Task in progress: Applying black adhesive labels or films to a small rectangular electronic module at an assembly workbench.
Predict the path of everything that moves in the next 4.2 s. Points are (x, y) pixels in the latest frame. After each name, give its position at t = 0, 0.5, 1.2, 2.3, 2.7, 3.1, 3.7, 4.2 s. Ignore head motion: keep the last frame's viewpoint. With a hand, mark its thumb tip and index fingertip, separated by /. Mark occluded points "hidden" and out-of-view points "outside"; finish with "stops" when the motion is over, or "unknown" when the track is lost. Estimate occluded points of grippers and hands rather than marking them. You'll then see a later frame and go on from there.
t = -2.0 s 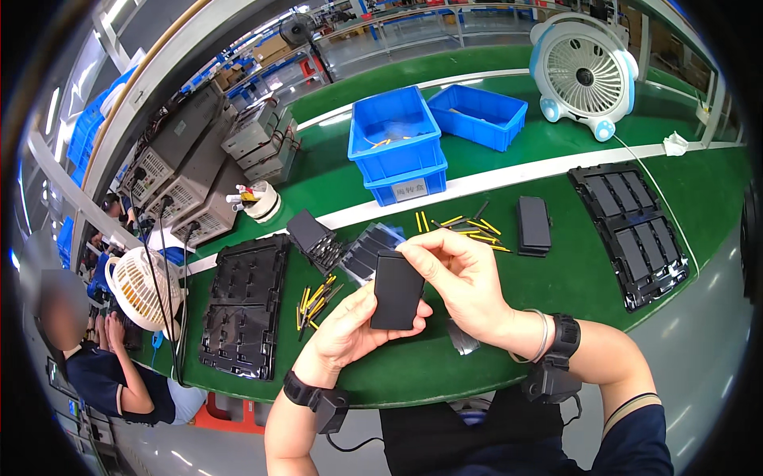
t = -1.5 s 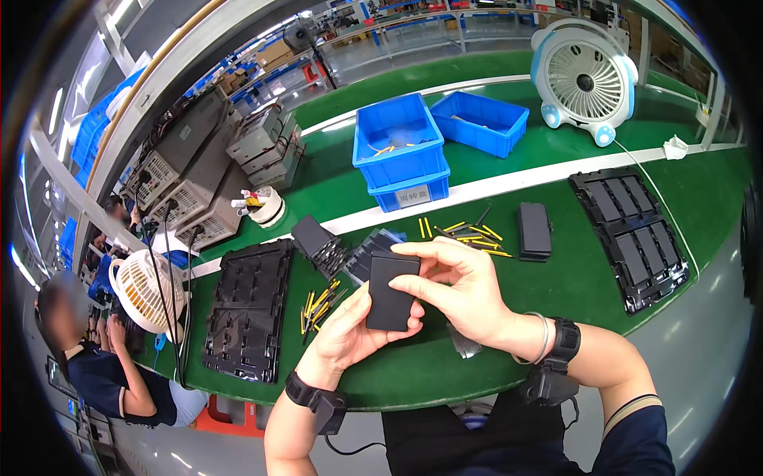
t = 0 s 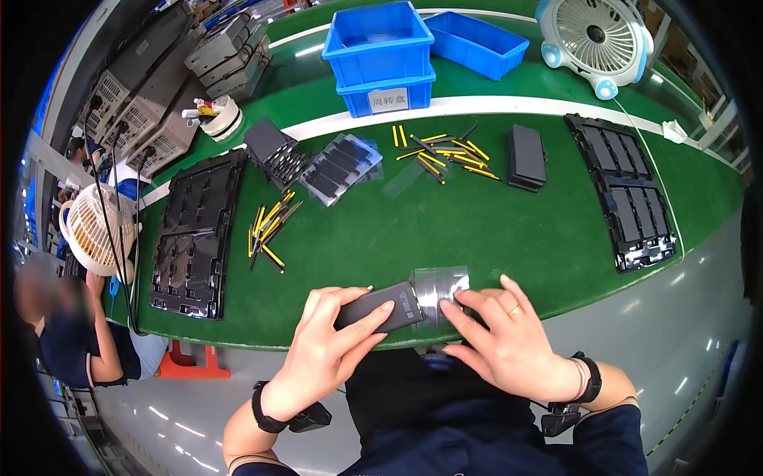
black rectangular battery module: (379, 308) (372, 306) hidden (375, 305) (355, 265) (408, 254) (403, 229) (404, 239)
clear sheet of black adhesive labels: (442, 294) (438, 291) hidden (440, 290) (432, 216) (409, 167) (381, 144) (379, 153)
right hand: (455, 353)/(452, 312) (443, 347)/(432, 317) unknown

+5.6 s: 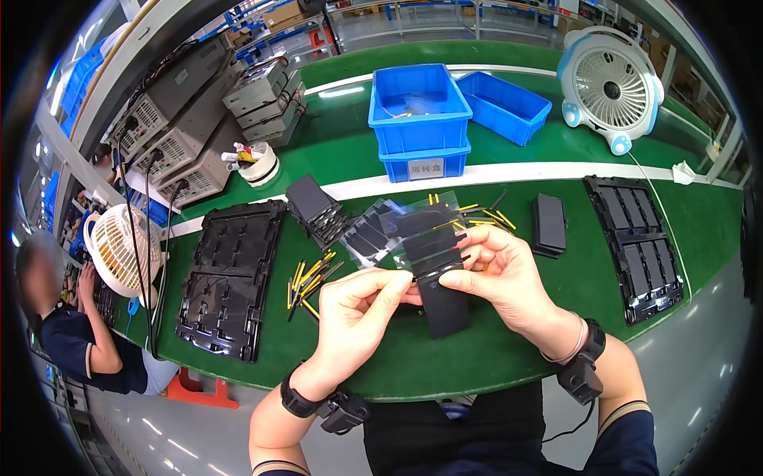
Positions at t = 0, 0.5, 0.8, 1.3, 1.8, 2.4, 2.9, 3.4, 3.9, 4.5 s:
black rectangular battery module: (442, 302) (443, 303) (441, 303) (444, 302) (428, 297) (412, 287) (427, 296) (426, 288) (430, 302) (426, 299)
clear sheet of black adhesive labels: (429, 240) (428, 237) (429, 242) (434, 240) (411, 231) (394, 224) (422, 256) (447, 238) (446, 235) (453, 234)
right hand: (448, 282)/(452, 245) (447, 282)/(448, 241) (447, 281)/(448, 242) (445, 281)/(447, 246) (449, 276)/(440, 253) (428, 305)/(424, 251) (447, 276)/(438, 258) (423, 303)/(435, 280) (437, 289)/(438, 279) (453, 276)/(467, 258)

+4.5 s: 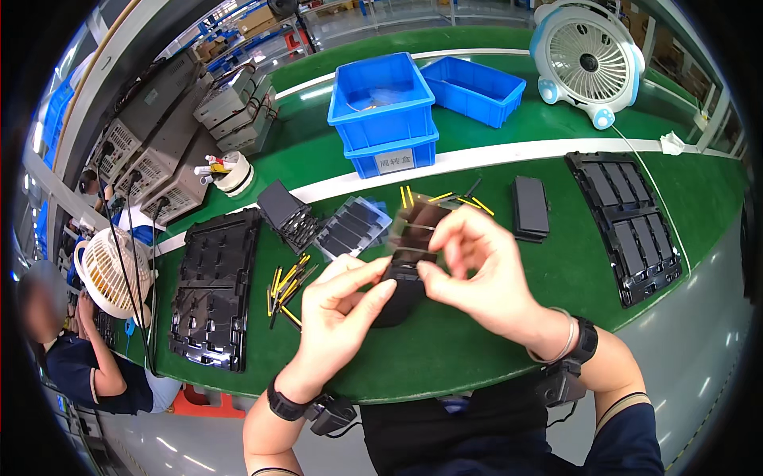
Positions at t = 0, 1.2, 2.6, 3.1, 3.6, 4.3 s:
black rectangular battery module: (399, 295) (377, 280) (386, 293) (389, 299) (373, 288) (389, 289)
clear sheet of black adhesive labels: (418, 226) (433, 305) stops
left hand: (391, 291)/(392, 260) (364, 266)/(365, 245) (384, 275)/(386, 256) (386, 278)/(390, 259) (362, 262)/(367, 246) (377, 269)/(378, 250)
right hand: (426, 270)/(439, 249) (413, 280)/(410, 248) (413, 272)/(407, 273) (408, 261)/(405, 275) (416, 276)/(398, 255) (419, 273)/(413, 242)

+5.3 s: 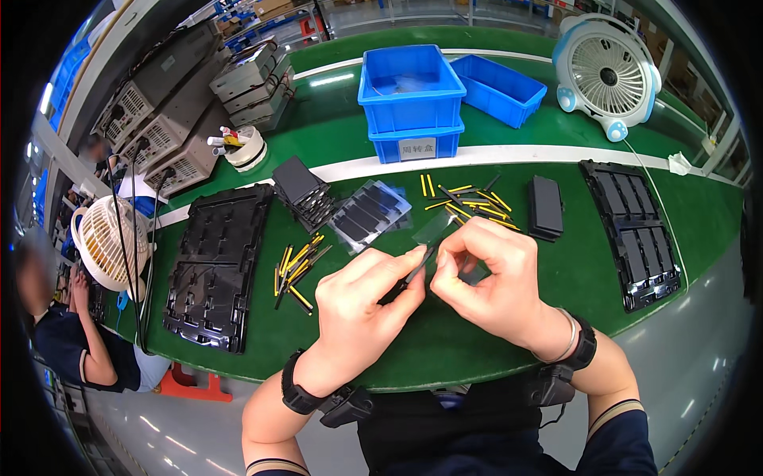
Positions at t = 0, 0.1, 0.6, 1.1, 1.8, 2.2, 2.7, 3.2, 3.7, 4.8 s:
black rectangular battery module: (411, 274) (408, 275) (409, 277) (414, 286) (424, 305) (411, 284) (410, 281) (420, 284) (410, 279) (415, 279)
left hand: (416, 273)/(423, 247) (416, 273)/(421, 245) (416, 274)/(422, 250) (414, 276)/(415, 250) (431, 296)/(433, 274) (412, 273)/(414, 247) (397, 258)/(402, 239) (407, 267)/(410, 244) (413, 276)/(413, 251) (398, 249)/(403, 235)
right hand: (436, 263)/(448, 261) (433, 266)/(445, 263) (434, 269)/(445, 269) (452, 237)/(448, 234) (436, 248)/(451, 264) (447, 260)/(427, 247) (440, 267)/(427, 233) (452, 259)/(446, 224) (436, 269)/(416, 227) (432, 251)/(419, 237)

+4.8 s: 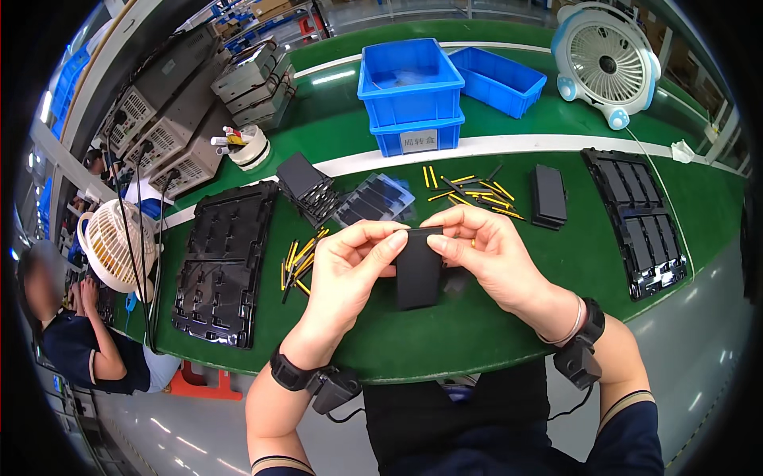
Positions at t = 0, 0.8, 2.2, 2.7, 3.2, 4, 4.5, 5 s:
black rectangular battery module: (418, 269) (434, 259) (251, 263) (202, 229) (194, 254) stops
black rectangular battery module: (550, 193) (550, 193) (550, 193) (550, 193) (550, 193) (541, 179) (380, 290) (368, 298)
left hand: (401, 240)/(405, 227) (406, 257)/(396, 231) (260, 279)/(257, 261) (198, 238)/(197, 232) (201, 279)/(187, 256) (225, 293)/(207, 245) (380, 288)/(368, 252) (371, 294)/(368, 284)
right hand: (434, 241)/(422, 228) (426, 252)/(424, 244) (343, 270)/(344, 248) (413, 278)/(414, 276) (446, 226)/(469, 224) (550, 193)/(575, 193) (416, 285)/(420, 252) (389, 295)/(382, 282)

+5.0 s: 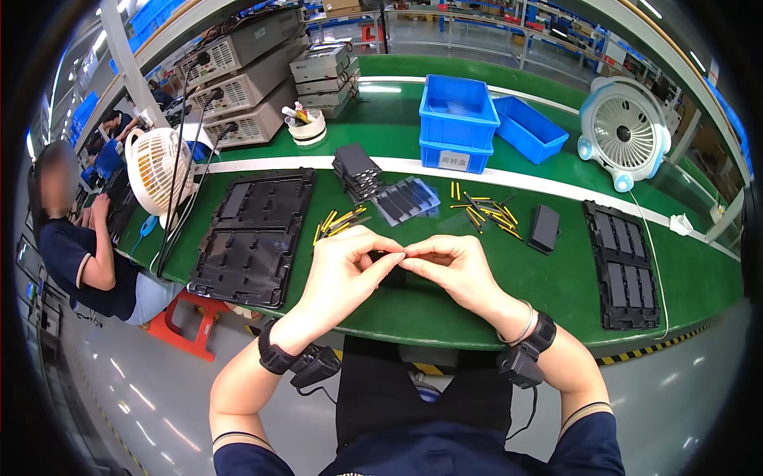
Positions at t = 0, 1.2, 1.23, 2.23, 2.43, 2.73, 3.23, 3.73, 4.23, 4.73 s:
black rectangular battery module: (389, 264) (391, 272) (392, 273) (416, 291) (417, 292) (413, 292) (405, 283) stops
left hand: (395, 258)/(394, 250) (389, 264)/(390, 240) (390, 265)/(392, 240) (407, 284)/(415, 259) (409, 287)/(418, 262) (409, 288)/(416, 259) (397, 278)/(395, 244) (400, 282)/(395, 247) (395, 272)/(391, 254) (399, 258)/(401, 246)
right hand: (408, 263)/(404, 253) (421, 254)/(414, 242) (422, 253)/(412, 243) (434, 278)/(424, 267) (436, 280)/(429, 272) (430, 279)/(428, 271) (425, 267)/(418, 258) (426, 270)/(415, 253) (419, 273)/(420, 258) (417, 270)/(412, 256)

